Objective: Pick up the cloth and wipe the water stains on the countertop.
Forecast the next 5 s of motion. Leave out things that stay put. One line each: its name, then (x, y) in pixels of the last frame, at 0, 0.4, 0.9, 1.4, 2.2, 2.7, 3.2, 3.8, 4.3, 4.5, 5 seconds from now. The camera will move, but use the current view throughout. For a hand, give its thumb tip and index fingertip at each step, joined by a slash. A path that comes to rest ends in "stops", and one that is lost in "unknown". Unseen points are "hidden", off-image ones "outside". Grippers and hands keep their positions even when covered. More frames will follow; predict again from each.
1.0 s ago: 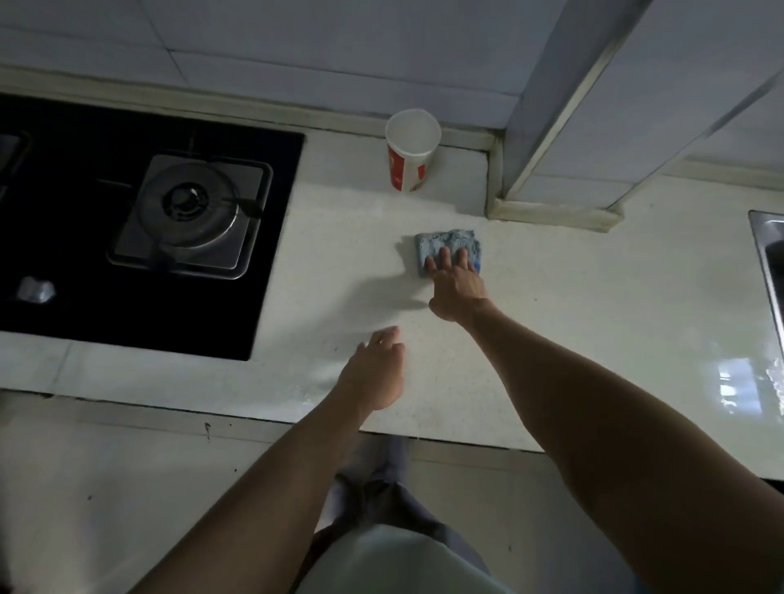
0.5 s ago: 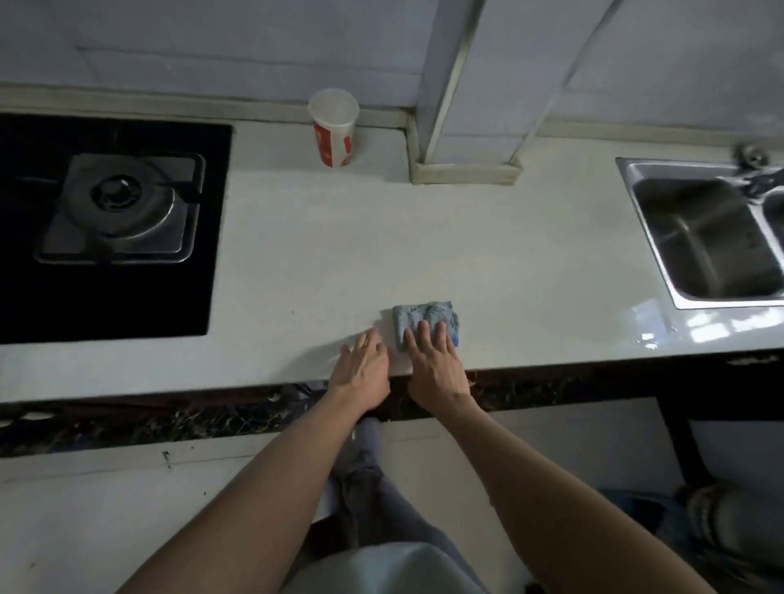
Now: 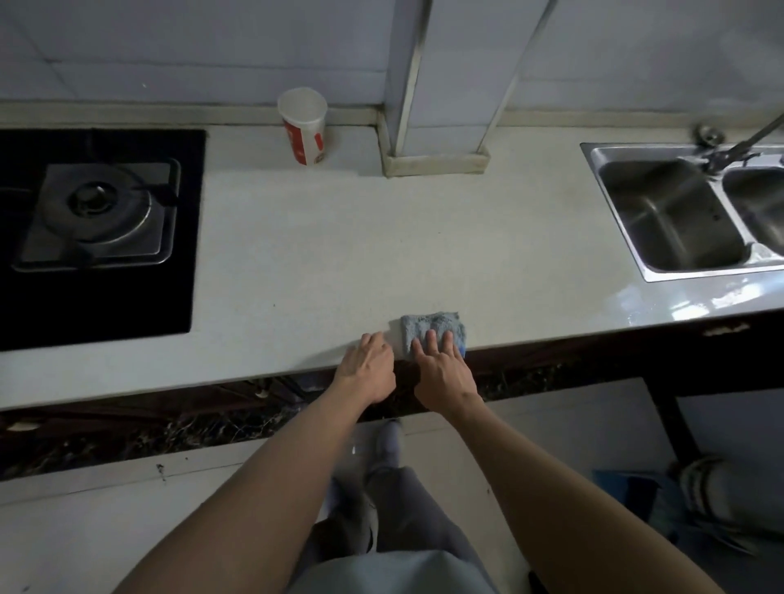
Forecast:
folded blue-gray cloth: (434, 333) (446, 308) (449, 239) (427, 206) (498, 280) (480, 323) (544, 298) (505, 210) (424, 231) (449, 248) (544, 244)
left hand: (382, 364)/(384, 348) (399, 337)/(400, 321) (423, 314)/(416, 288) (419, 315)/(414, 300) (439, 315)/(436, 306) (431, 333)/(432, 318) (473, 317)/(477, 298) (457, 288)/(459, 267) (449, 302)/(453, 295) (466, 289)/(472, 281) (484, 319)/(488, 306)
right hand: (429, 376)/(418, 332) (440, 350)/(430, 307) (449, 277)/(433, 243) (425, 244)/(411, 211) (505, 318)/(483, 282) (475, 367)/(465, 322) (547, 332)/(528, 294) (500, 238)/(489, 209) (445, 255)/(415, 241) (482, 267)/(449, 265) (556, 271)/(531, 247)

